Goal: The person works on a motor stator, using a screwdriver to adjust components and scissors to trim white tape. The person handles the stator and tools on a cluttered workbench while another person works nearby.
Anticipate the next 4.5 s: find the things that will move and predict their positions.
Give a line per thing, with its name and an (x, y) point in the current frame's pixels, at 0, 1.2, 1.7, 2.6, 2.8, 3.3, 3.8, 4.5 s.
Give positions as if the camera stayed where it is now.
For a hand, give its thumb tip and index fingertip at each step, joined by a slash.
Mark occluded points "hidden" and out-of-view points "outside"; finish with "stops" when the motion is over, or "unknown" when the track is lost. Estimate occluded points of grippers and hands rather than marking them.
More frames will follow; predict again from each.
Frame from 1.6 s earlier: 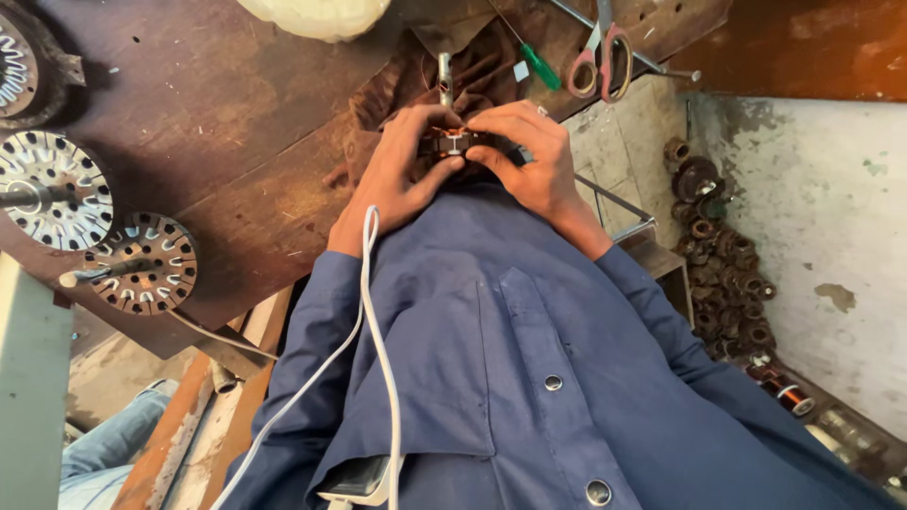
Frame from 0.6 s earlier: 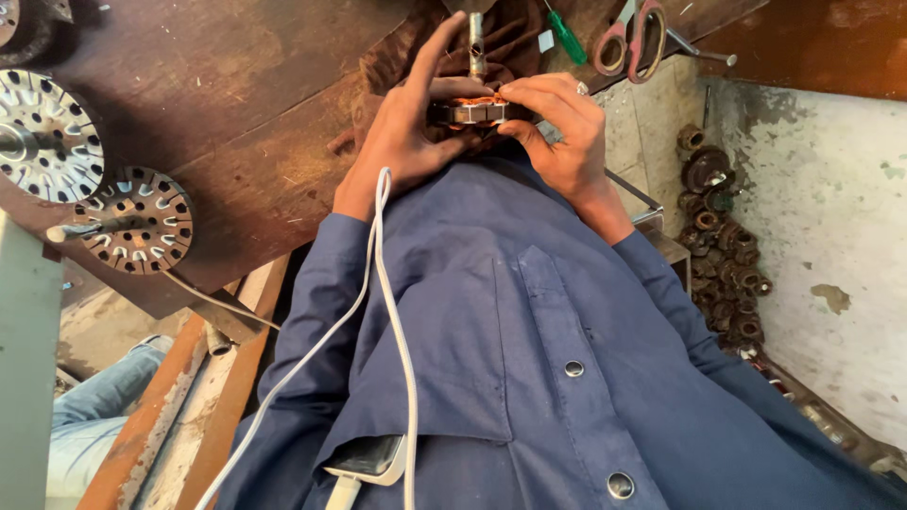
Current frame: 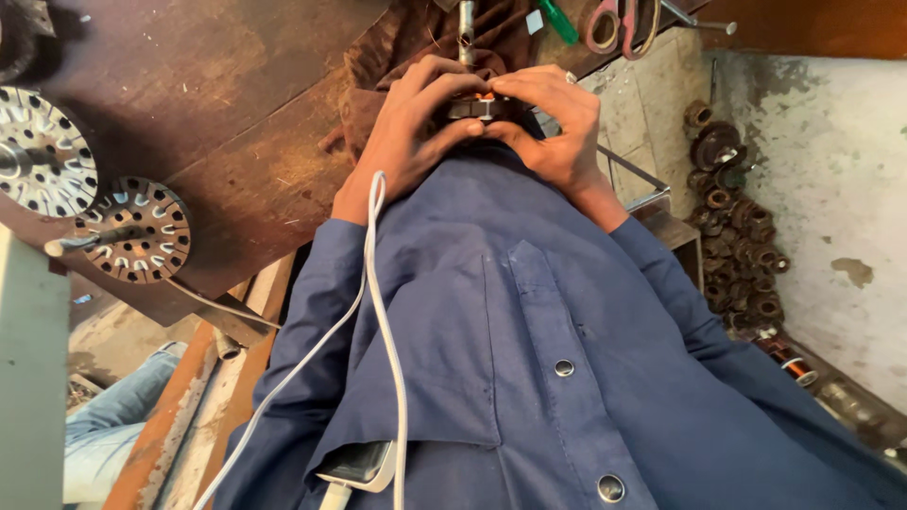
copper-wound motor stator: (479, 108) (477, 112) (460, 103) (419, 62) (411, 59) (436, 91) (433, 107) (441, 97)
left hand: (480, 133)/(477, 84) (477, 138)/(478, 96) (449, 128)/(445, 93) (371, 59)/(378, 39) (366, 48)/(371, 41) (376, 83)/(383, 73) (409, 106)/(386, 86) (429, 110)/(412, 71)
right hand: (485, 122)/(501, 83) (483, 122)/(498, 97) (466, 139)/(496, 45) (457, 84)/(460, 37) (447, 86)/(451, 33) (452, 114)/(479, 29) (448, 133)/(473, 50) (454, 121)/(453, 78)

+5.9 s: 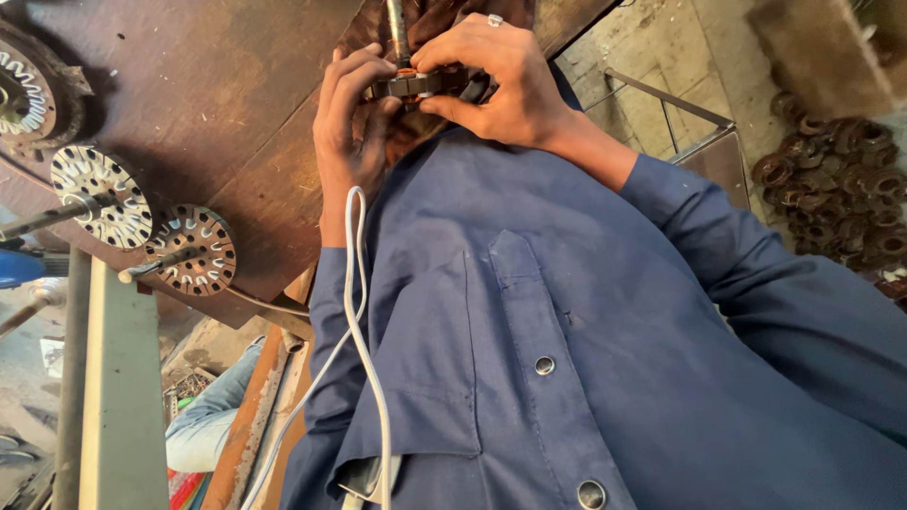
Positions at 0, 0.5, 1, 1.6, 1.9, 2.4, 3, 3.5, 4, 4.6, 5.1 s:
copper-wound motor stator: (417, 85) (411, 88) (408, 79) (410, 80) (400, 84) (407, 89) (398, 92) (402, 87) (400, 87) (417, 54) (434, 62)
left hand: (395, 99)/(387, 71) (392, 99)/(382, 72) (396, 97)/(386, 59) (421, 93)/(397, 59) (413, 96)/(391, 65) (434, 103)/(390, 68) (454, 109)/(381, 73) (441, 111)/(375, 70) (437, 106)/(375, 63) (432, 73)/(396, 33) (446, 94)/(408, 41)
right hand: (428, 108)/(427, 67) (427, 106)/(420, 70) (426, 96)/(426, 63) (429, 89)/(420, 66) (427, 85)/(419, 67) (427, 76)/(420, 71) (415, 74)/(411, 70) (416, 72)/(404, 65) (420, 71)/(405, 67) (439, 83)/(430, 36) (449, 75)/(449, 42)

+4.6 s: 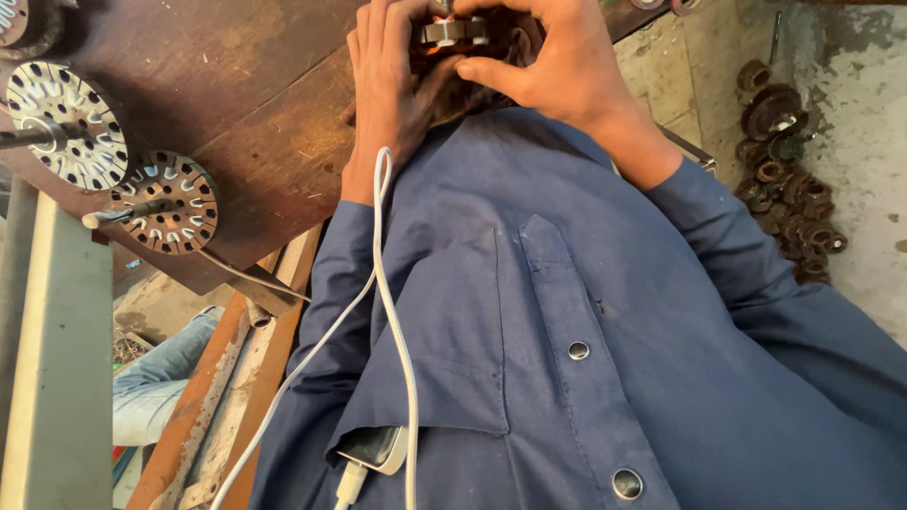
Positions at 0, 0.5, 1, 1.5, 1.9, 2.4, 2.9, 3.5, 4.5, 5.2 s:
copper-wound motor stator: (453, 34) (471, 46) (471, 35) (504, 5) (464, 47) (476, 21) outside (457, 4) outside outside
left hand: (462, 57)/(436, 8) (475, 81)/(451, 19) (465, 72)/outside (450, 37)/(435, 3) (428, 79)/(413, 45) (476, 49)/outside outside (479, 27)/outside outside (480, 21)/outside
right hand: (473, 68)/(474, 18) (483, 63)/(491, 29) (498, 45)/(501, 8) (565, 5)/outside (505, 40)/(503, 10) (519, 37)/outside outside outside outside outside

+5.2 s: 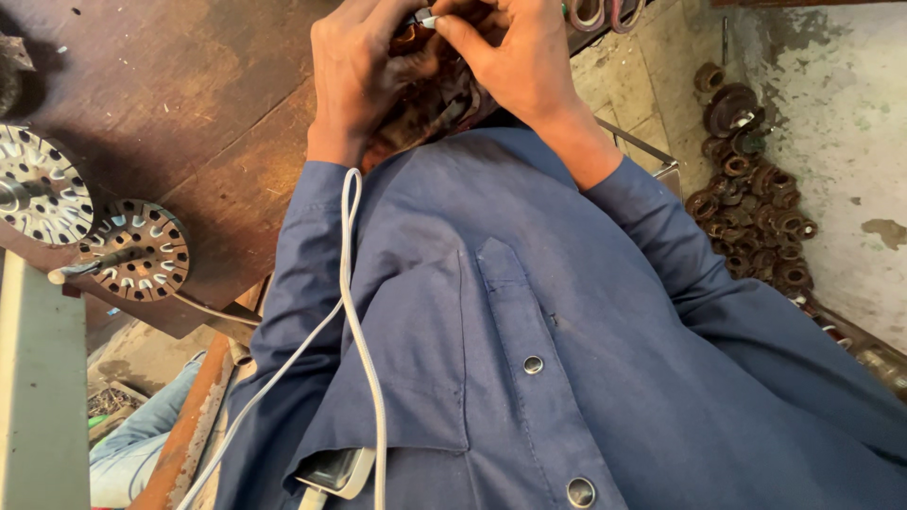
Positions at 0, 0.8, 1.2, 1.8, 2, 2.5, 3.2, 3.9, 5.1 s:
copper-wound motor stator: (417, 28) (421, 28) (431, 17) (430, 21) (424, 20) (407, 41) (419, 41) (420, 43) (407, 28)
small white insulation piece: (429, 21) (451, 19) outside (449, 14) (445, 18) (411, 29) (426, 29) (419, 27) hidden
left hand: (431, 52)/(421, 2) (432, 46)/(426, 0) (445, 38)/outside (432, 45)/(412, 9) (433, 40)/(415, 8) (390, 41)/(379, 36) (397, 43)/(391, 23) (397, 48)/(404, 25) (418, 39)/(413, 20)
right hand: (439, 18)/(440, 7) (457, 15)/(464, 10) outside (460, 11)/(463, 2) (456, 14)/(457, 7) (422, 27)/(426, 20) (437, 28)/(442, 17) (432, 29)/(433, 21) (441, 32)/(423, 21)

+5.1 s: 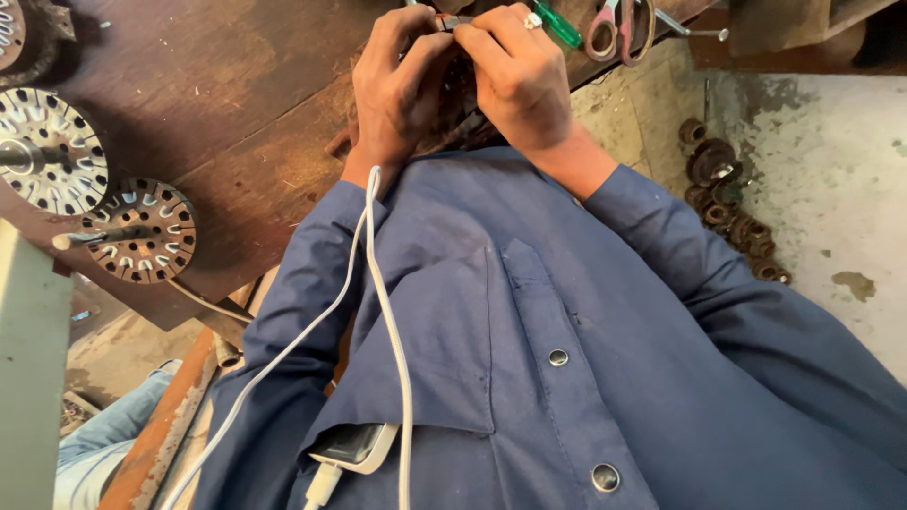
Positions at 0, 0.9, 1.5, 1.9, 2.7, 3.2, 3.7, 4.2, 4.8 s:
copper-wound motor stator: (448, 31) (464, 32) (441, 50) stops
small white insulation piece: hidden hidden (445, 43) (457, 38) (468, 94) (471, 70) (486, 59) (490, 54) (496, 76)
small white insulation piece: hidden hidden hidden hidden (532, 29) (516, 40) (496, 54) hidden hidden
left hand: (449, 50)/(449, 30) (478, 50)/(476, 1) (420, 46)/(414, 19) (445, 53)/(434, 13) (465, 99)/(459, 98) (464, 77)/(458, 58) (477, 66)/(474, 49) (486, 64)/(483, 50) (491, 83)/(492, 74)
right hand: (473, 43)/(459, 30) (485, 35)/(481, 21) (461, 41)/(456, 17) (463, 41)/(462, 33) (536, 40)/(540, 9) (535, 39)/(532, 23) (503, 51)/(509, 25) (495, 57)/(515, 32) (500, 77)/(529, 49)

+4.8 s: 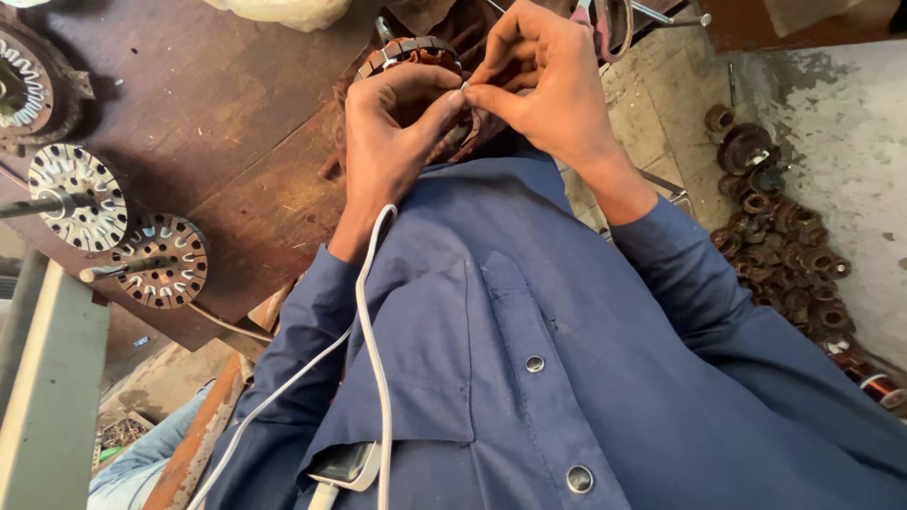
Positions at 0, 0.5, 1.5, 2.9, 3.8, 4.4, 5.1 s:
pink-handled scissors: (602, 23) (602, 23) (610, 1) (642, 181) (656, 188) (653, 199) (782, 196)
small white insulation piece: (463, 88) (481, 62) outside (744, 116) (755, 137) (749, 143) (713, 160)
left hand: (458, 95)/(459, 87) (448, 101)/(444, 91) outside (744, 111)/(730, 109) (750, 134)/(738, 124) (746, 141)/(730, 133) (712, 156)/(704, 151)
right hand: (469, 88)/(493, 59) (469, 102)/(487, 78) (551, 40)/outside (574, 234)/(597, 222) (588, 229)/(601, 225) (581, 231)/(597, 232) (667, 203)/(685, 207)

